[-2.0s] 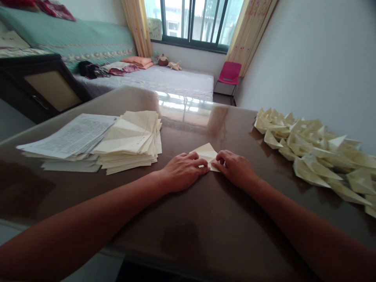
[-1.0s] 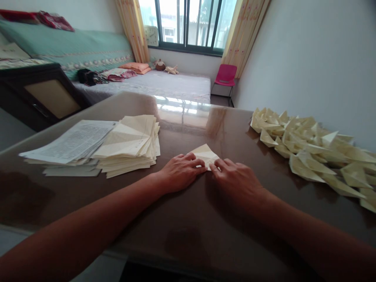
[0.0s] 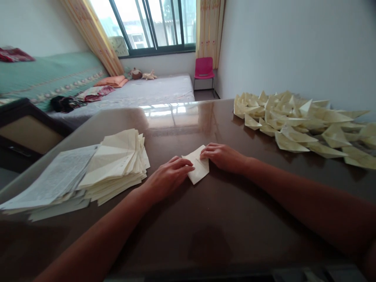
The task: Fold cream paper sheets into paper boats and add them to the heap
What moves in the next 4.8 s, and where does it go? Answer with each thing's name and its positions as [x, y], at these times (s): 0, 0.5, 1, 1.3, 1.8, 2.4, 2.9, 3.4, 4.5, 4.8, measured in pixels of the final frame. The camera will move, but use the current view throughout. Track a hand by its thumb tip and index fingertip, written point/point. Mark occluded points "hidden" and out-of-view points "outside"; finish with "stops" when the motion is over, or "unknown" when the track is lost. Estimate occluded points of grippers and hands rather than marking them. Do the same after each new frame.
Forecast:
left hand: [188, 176]/[196, 171] [202, 186]/[207, 182] [199, 171]/[192, 175] [199, 171]/[193, 175] [198, 171]/[196, 164] [197, 168]/[196, 166] [201, 180]/[204, 177] [197, 183]/[199, 177] [196, 179]/[198, 175] [196, 177]/[198, 174]
right hand: [207, 158]/[200, 161] [203, 169]/[200, 169] [209, 169]/[206, 171] [209, 168]/[205, 170] [210, 170]/[202, 173] [212, 179]/[199, 172] [211, 179]/[200, 173] [212, 178]/[200, 173] [203, 162]/[197, 158] [202, 161]/[203, 154]

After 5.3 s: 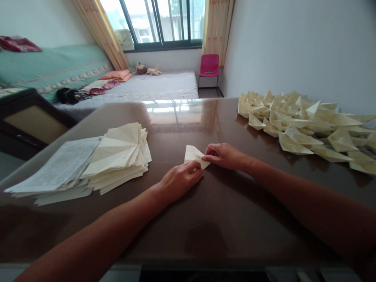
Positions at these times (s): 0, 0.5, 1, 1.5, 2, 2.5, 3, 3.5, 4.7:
folded cream paper sheet: [196, 158] [192, 159] [194, 160] [195, 160] [198, 172] [200, 173] [199, 172] [199, 168] [198, 168]
left hand: [202, 174]/[199, 177] [197, 169]/[188, 144] [196, 167]/[193, 148] [197, 168]/[194, 148] [188, 168]/[197, 159] [191, 181]/[195, 176] [192, 179]/[196, 168] [194, 178]/[196, 172] [190, 164]/[191, 165]
right hand: [203, 158]/[208, 158] [202, 162]/[203, 156] [199, 162]/[201, 153] [199, 160]/[203, 154] [201, 166]/[196, 161] [205, 166]/[202, 166] [214, 181]/[193, 168] [208, 165]/[206, 165] [207, 165]/[210, 167]

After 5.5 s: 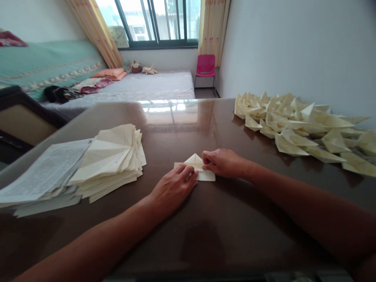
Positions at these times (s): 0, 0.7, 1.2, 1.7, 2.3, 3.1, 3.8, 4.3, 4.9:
folded cream paper sheet: [196, 168] [196, 168] [196, 168] [197, 168] [196, 169] [197, 168] [194, 183] [190, 171] [190, 168]
left hand: [198, 183]/[199, 176] [190, 180]/[196, 171] [183, 177]/[178, 175] [190, 178]/[193, 174] [185, 173]/[191, 168] [192, 174]/[194, 167] [196, 176]/[199, 164] [188, 159]/[187, 160] [189, 160]/[187, 160]
right hand: [205, 167]/[208, 165] [205, 177]/[201, 174] [217, 182]/[218, 184] [216, 180]/[216, 183] [206, 164]/[208, 162] [206, 168]/[206, 163] [203, 177]/[203, 172] [198, 165]/[201, 165] [195, 163]/[198, 160]

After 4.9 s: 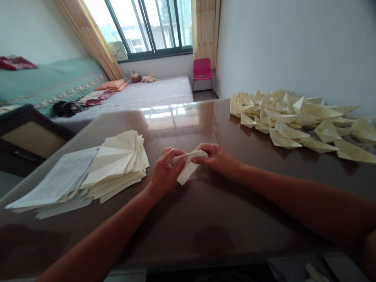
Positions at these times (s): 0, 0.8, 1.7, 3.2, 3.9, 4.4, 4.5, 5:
folded cream paper sheet: [189, 165] [193, 159] [196, 160] [193, 167] [192, 168] [192, 168] [193, 168] [198, 166]
left hand: [187, 158]/[186, 159] [183, 164]/[187, 158] [191, 170]/[192, 170] [180, 169]/[178, 170] [184, 169]/[183, 172] [176, 180]/[180, 182] [175, 179]/[181, 182] [187, 175]/[186, 178]
right hand: [192, 160]/[196, 158] [201, 157]/[200, 157] [208, 166]/[203, 163] [203, 174]/[189, 172] [196, 173]/[186, 167] [197, 169]/[182, 166] [196, 170]/[182, 168] [208, 153]/[201, 155]

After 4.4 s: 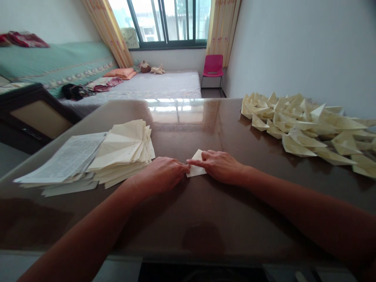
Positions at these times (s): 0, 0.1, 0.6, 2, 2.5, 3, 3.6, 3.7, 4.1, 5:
left hand: [182, 175]/[186, 177] [181, 174]/[186, 177] [194, 171]/[192, 173] [200, 176]/[205, 169] [200, 176]/[205, 168] [196, 174]/[196, 171] [192, 162]/[193, 166] [192, 161]/[192, 165] [191, 172]/[185, 160] [190, 162]/[187, 166]
right hand: [203, 166]/[188, 161] [202, 167]/[188, 164] [217, 151]/[209, 153] [221, 163]/[216, 156] [221, 160]/[220, 161] [221, 171]/[224, 169] [218, 159]/[217, 163] stops

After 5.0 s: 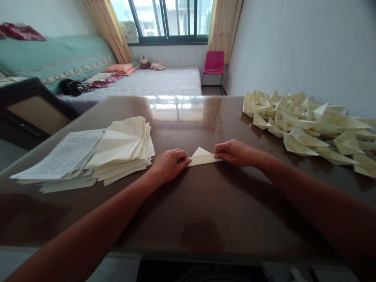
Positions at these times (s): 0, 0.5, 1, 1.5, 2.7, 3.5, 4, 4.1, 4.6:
left hand: [190, 160]/[187, 163] [191, 161]/[185, 163] [192, 162]/[199, 153] [196, 168]/[206, 162] [194, 169]/[201, 163] [192, 166]/[196, 163] [194, 168]/[200, 164] [192, 169]/[201, 164] [205, 157]/[207, 155]
right hand: [217, 157]/[217, 160] [217, 156]/[217, 156] [216, 156]/[215, 154] [215, 156]/[213, 155] [217, 168]/[214, 167] [221, 161]/[219, 163] [216, 165]/[213, 164] [216, 166]/[215, 166] [219, 157]/[218, 158]

